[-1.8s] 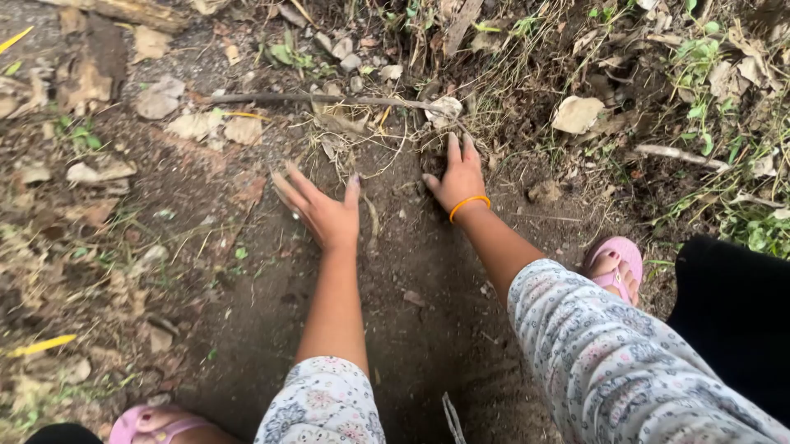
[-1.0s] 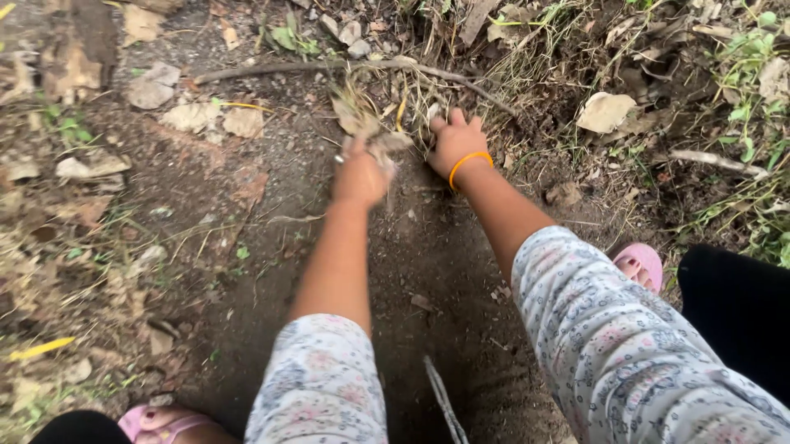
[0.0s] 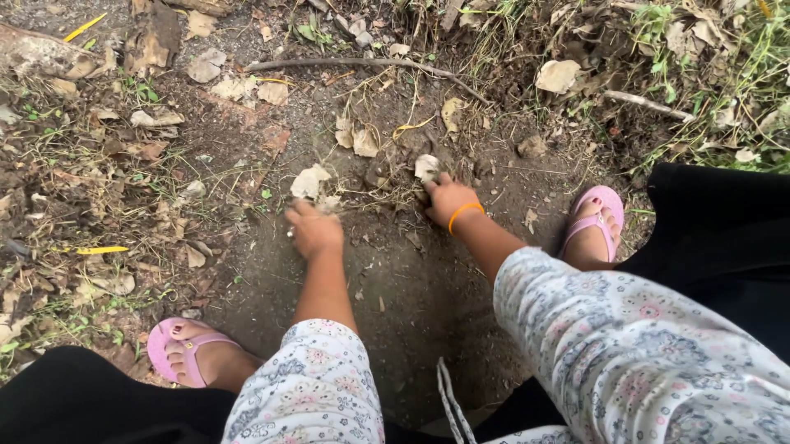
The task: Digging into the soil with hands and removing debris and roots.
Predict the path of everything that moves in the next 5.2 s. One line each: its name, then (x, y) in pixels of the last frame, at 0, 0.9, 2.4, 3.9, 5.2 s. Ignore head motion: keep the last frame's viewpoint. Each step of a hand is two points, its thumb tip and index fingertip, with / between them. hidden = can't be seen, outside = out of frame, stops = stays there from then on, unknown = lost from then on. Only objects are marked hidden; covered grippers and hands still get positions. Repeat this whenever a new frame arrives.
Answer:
bunch of dry leaves and roots: (374, 191) (386, 178) (396, 195) (226, 153) hidden
tangle of thin roots and leaf scraps: (358, 136) (358, 136) (358, 136) (358, 136) (407, 177)
left hand: (330, 216)/(298, 201) (372, 178)/(369, 181) (350, 167)/(351, 169) (226, 141)/(225, 139) (370, 206)/(367, 206)
right hand: (428, 215)/(424, 186) (426, 200)/(417, 177) (439, 224)/(470, 169) (213, 151)/(217, 127) (453, 197)/(454, 171)

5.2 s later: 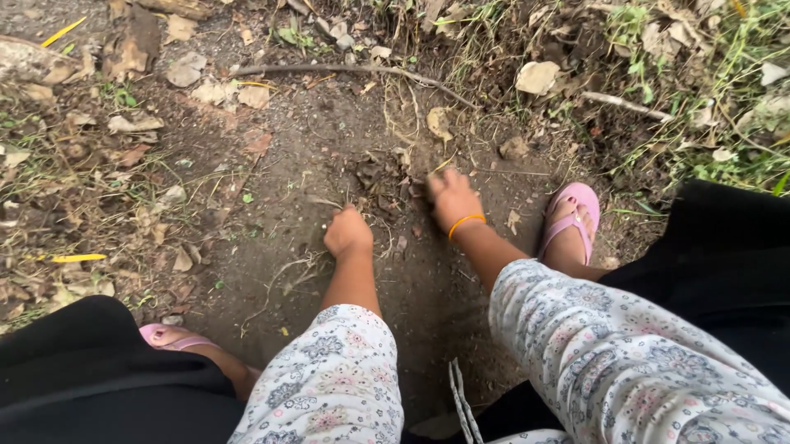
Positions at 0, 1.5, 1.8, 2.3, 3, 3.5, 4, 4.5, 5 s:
tangle of thin roots and leaf scraps: (386, 185) (350, 197) (342, 195) (288, 200) (71, 209) stops
clump of dark soil and debris: hidden hidden hidden hidden hidden (371, 201) (395, 205) (386, 209) (364, 206)
left hand: (350, 214)/(348, 214) (335, 208)/(330, 198) (330, 198)/(324, 195) (277, 216)/(267, 204) (215, 202)/(170, 189) (345, 224)/(321, 202) (383, 233)/(360, 206) (357, 237)/(353, 232) (364, 221)/(355, 200)
right hand: (432, 204)/(432, 179) (365, 180)/(358, 177) (357, 181)/(344, 174) (317, 174)/(315, 165) (276, 223)/(269, 192) (393, 201)/(388, 186) (412, 231)/(427, 179) (415, 209)/(404, 198) (370, 210)/(365, 197)

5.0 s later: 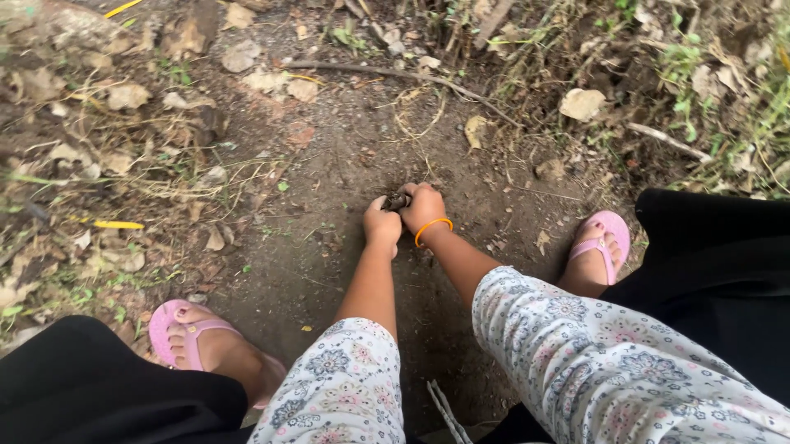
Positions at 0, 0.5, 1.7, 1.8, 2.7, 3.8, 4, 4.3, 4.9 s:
clump of dark soil and debris: (396, 201) (319, 203) hidden hidden hidden hidden hidden hidden hidden
clump of soil with thin roots: hidden hidden hidden hidden (403, 207) (405, 150) (401, 145) (393, 179) (88, 9)
left hand: (394, 215)/(387, 194) (314, 202)/(321, 193) (394, 217)/(377, 185) (404, 223)/(382, 185) (405, 235)/(388, 199) (398, 161)/(397, 143) (388, 161)/(391, 137) (386, 182)/(384, 162) (52, 111)/(99, 98)
right hand: (402, 206)/(399, 192) (311, 192)/(326, 186) (406, 218)/(402, 180) (415, 227)/(421, 175) (421, 239)/(409, 233) (420, 157)/(405, 138) (416, 156)/(401, 136) (403, 182)/(392, 168) (207, 79)/outside

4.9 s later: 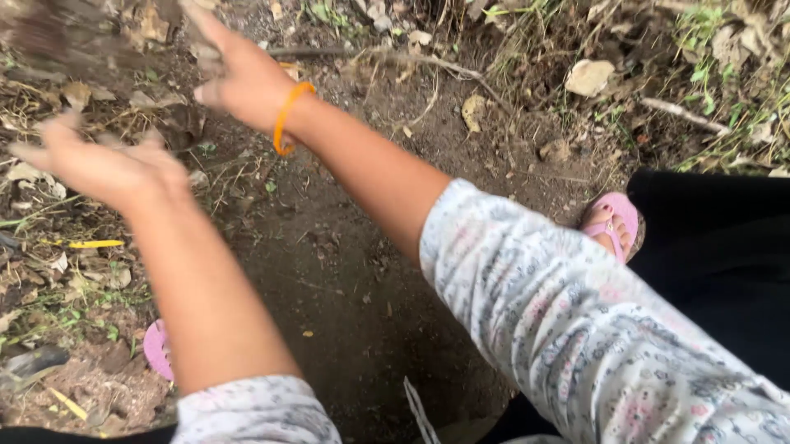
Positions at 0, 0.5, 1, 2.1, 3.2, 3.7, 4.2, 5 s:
yellowish dry leaf: (474, 112) (474, 112) (474, 112) (474, 112) (474, 112) (506, 104) (426, 159) (433, 171)
left hand: (41, 150)/(91, 130) (391, 203)/(376, 178) (386, 286)/(381, 286) (419, 223)/(382, 192) (406, 189)/(364, 167) (411, 155)/(373, 130) (421, 188)/(413, 164) (386, 189)/(378, 185)
right hand: (206, 99)/(193, 4) (432, 198)/(413, 180) (420, 263)/(408, 258) (428, 203)/(422, 199) (524, 164)/(524, 147) (511, 134)/(507, 92) (433, 179)/(425, 158) (464, 186)/(450, 158)

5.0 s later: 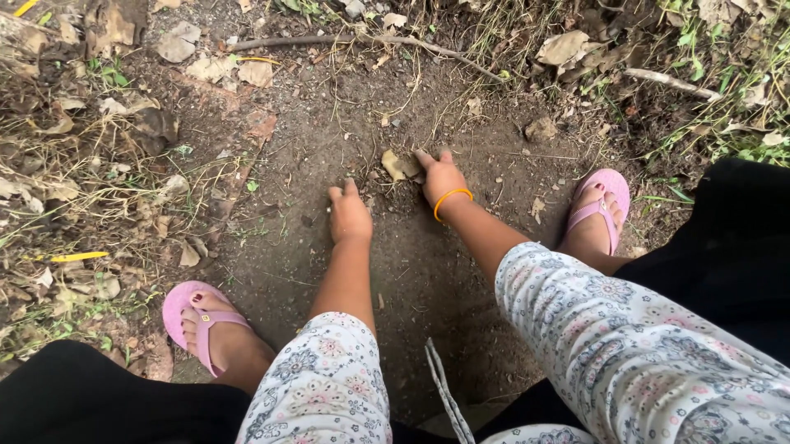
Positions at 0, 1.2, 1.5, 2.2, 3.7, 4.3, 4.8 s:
yellowish dry leaf: (400, 165) (396, 190) (392, 177) (90, 135) (11, 176) stops
clump of loose soil: hidden hidden hidden hidden (396, 221) (393, 187) (380, 186)
left hand: (353, 188)/(345, 183) (382, 193)/(384, 178) (379, 189)/(378, 167) (149, 177)/(106, 191) (370, 204)/(367, 198) (357, 192)/(354, 182) (358, 205)/(345, 187)
right hand: (434, 179)/(417, 151) (412, 182)/(398, 175) (402, 180)/(390, 166) (180, 152)/(134, 83) (401, 195)/(394, 179) (433, 184)/(423, 166) (410, 189)/(399, 162)

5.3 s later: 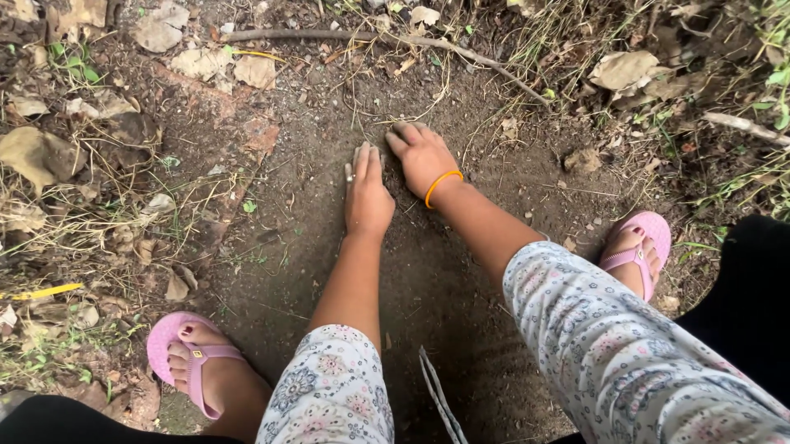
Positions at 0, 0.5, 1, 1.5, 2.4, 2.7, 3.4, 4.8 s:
clump of loose soil: (389, 166) (401, 183) (395, 181) (386, 168) (158, 132) hidden hidden hidden
clump of soil with thin roots: hidden hidden hidden hidden hidden hidden (395, 180) (380, 184)
left hand: (370, 187)/(369, 146) (386, 194)/(392, 166) (368, 200)/(357, 174) (377, 178)/(375, 160) (193, 163)/(135, 149) (308, 196)/(281, 175) (397, 213)/(367, 170) (373, 191)/(374, 182)
right hand: (401, 156)/(389, 133) (415, 189)/(398, 167) (428, 181)/(412, 146) (396, 179)/(381, 153) (221, 148)/(182, 86) (339, 206)/(321, 181) (418, 212)/(413, 161) (387, 186)/(377, 179)

